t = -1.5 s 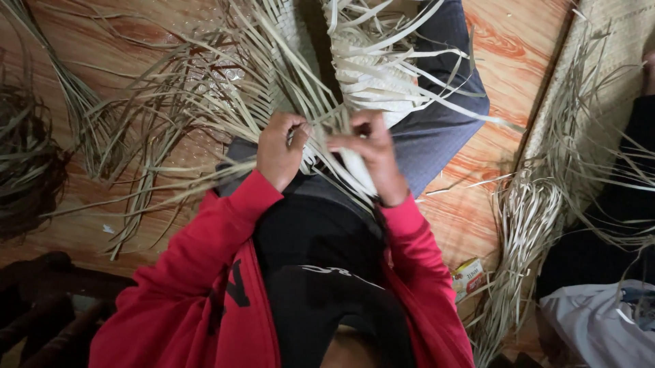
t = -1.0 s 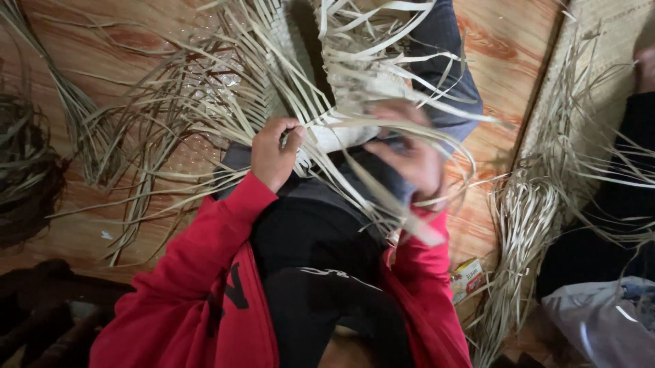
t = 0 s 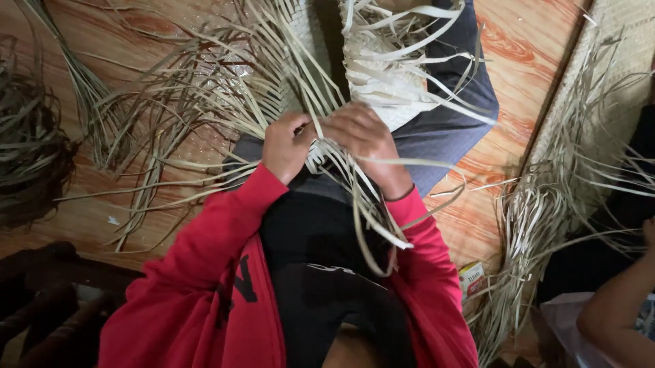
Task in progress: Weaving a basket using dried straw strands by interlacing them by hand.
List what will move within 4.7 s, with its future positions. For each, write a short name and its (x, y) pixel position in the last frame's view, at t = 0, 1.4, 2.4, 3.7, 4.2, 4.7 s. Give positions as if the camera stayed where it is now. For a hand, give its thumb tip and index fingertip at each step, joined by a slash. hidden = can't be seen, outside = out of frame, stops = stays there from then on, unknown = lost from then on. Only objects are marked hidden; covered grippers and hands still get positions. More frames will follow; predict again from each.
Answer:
partly woven straw basket: (345, 82) (349, 76) (354, 71) stops
left hand: (311, 121)/(316, 126) (327, 118)/(330, 115) (336, 121)/(336, 119) (354, 120)/(350, 114) (349, 111)/(343, 108) (350, 123)/(346, 110)
right hand: (327, 131)/(322, 130) (332, 112)/(337, 110) (353, 107)/(350, 105) (358, 121)/(361, 118) (359, 131)/(361, 124) (366, 107)/(360, 110)

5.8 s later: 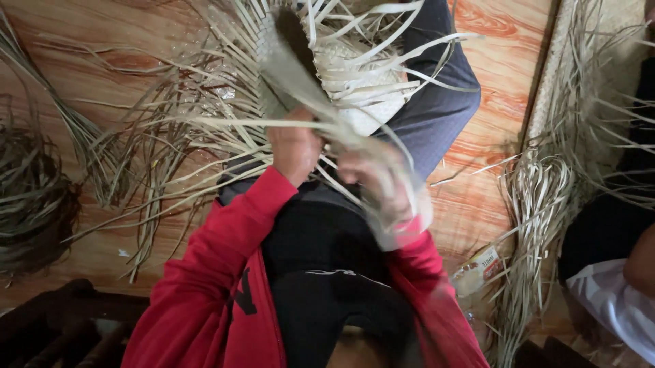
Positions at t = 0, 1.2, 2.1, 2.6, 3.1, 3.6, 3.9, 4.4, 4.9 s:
left hand: (319, 129)/(316, 124) (319, 101)/(314, 120) (330, 109)/(313, 122) (320, 105)/(315, 114) (271, 157)/(275, 118) (146, 172)/(107, 139) (295, 123)/(288, 113) (293, 126)/(294, 130) (297, 129)/(302, 129)
right hand: (372, 149)/(369, 150) (328, 123)/(339, 115) (354, 103)/(361, 94) (297, 159)/(305, 164) (280, 186)/(266, 180) (375, 101)/(373, 90) (337, 112)/(330, 105) (309, 131)/(303, 126) (304, 118)/(297, 115)

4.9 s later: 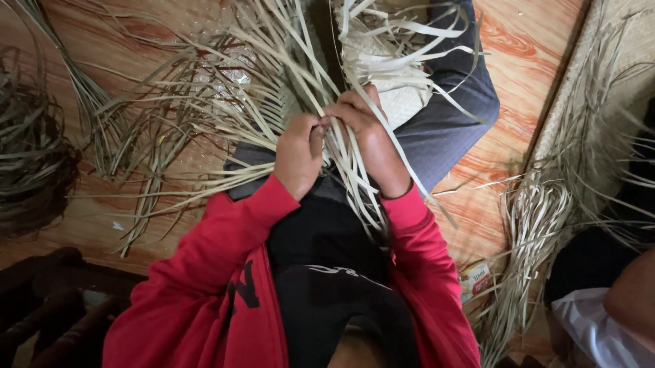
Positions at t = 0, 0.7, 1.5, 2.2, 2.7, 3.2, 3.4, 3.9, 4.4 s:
partly woven straw basket: (346, 78) (346, 76) (366, 88) (367, 87) (362, 82) (359, 77) (361, 75) (364, 87) (371, 84)
left hand: (319, 126)/(322, 126) (319, 123)/(319, 121) (324, 119)/(325, 116) (328, 116)/(331, 111) (331, 120)/(334, 108) (345, 110)/(347, 103) (339, 109)/(345, 105) (339, 117)/(347, 106) (348, 110)/(349, 102)
right hand: (331, 115)/(323, 111) (328, 135)/(327, 127) (356, 129)/(350, 120) (357, 106)/(358, 100) (355, 127)/(355, 117) (358, 106)/(358, 106) (356, 125)/(353, 117) (373, 120)/(370, 114) (364, 103)/(369, 91)

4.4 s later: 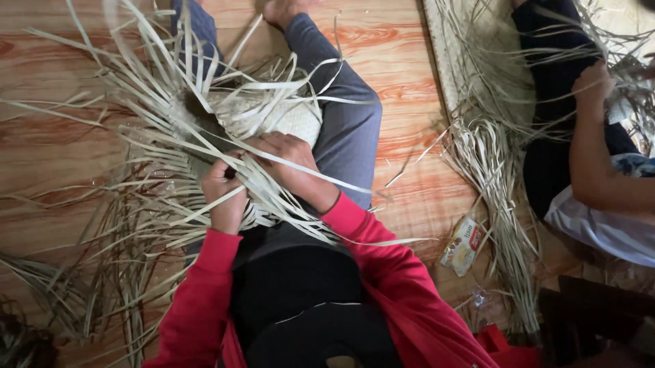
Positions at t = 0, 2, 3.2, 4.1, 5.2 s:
partly woven straw basket: (249, 133) (232, 139) (225, 139) (214, 138) (219, 142)
left hand: (248, 161)/(245, 155) (227, 158)/(232, 164) (205, 233)/(200, 198) (233, 174)/(215, 182) (226, 189)/(228, 185)
right hand: (247, 153)/(245, 141) (280, 246)/(269, 236) (213, 257)/(204, 257) (249, 169)/(235, 155) (233, 185)/(220, 180)

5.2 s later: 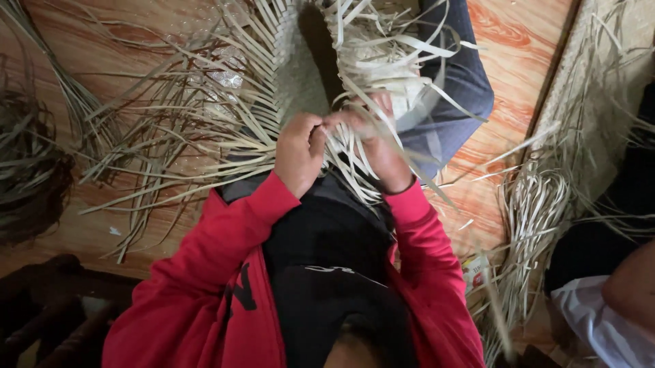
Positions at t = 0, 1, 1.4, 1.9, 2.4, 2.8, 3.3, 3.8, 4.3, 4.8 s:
left hand: (319, 126)/(322, 123) (323, 117)/(324, 110) (324, 116)/(325, 113) (326, 112)/(332, 105) (332, 109)/(334, 107) (334, 111)/(345, 103) (337, 111)/(342, 105) (338, 116)/(344, 106) (351, 113)/(352, 97) (343, 91)/(338, 89)
right hand: (337, 128)/(327, 116) (344, 131)/(335, 125) (338, 114)/(359, 118) (346, 120)/(345, 118) (347, 110)/(346, 104) (350, 104)/(354, 97) (355, 123)/(352, 117) (363, 118)/(351, 104) (350, 129)/(341, 128) (346, 141)/(338, 142)

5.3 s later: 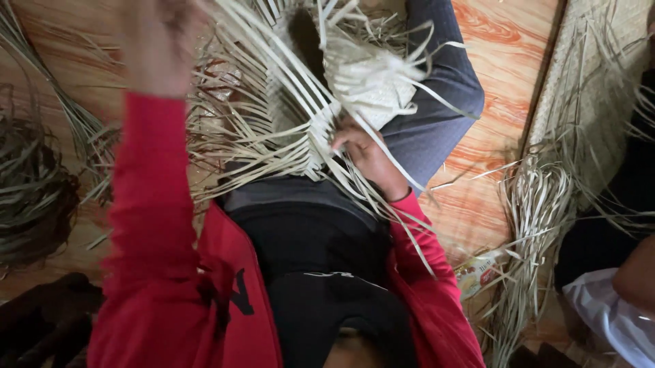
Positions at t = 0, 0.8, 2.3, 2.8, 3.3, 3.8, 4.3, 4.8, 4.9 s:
right hand: (346, 145)/(336, 147) (295, 172)/(285, 171) (312, 141)/(316, 136) (356, 174)/(336, 134) (334, 118)/(325, 118) (325, 112)/(316, 106) (325, 128)/(318, 123) (333, 111)/(328, 103) (332, 122)/(329, 113)

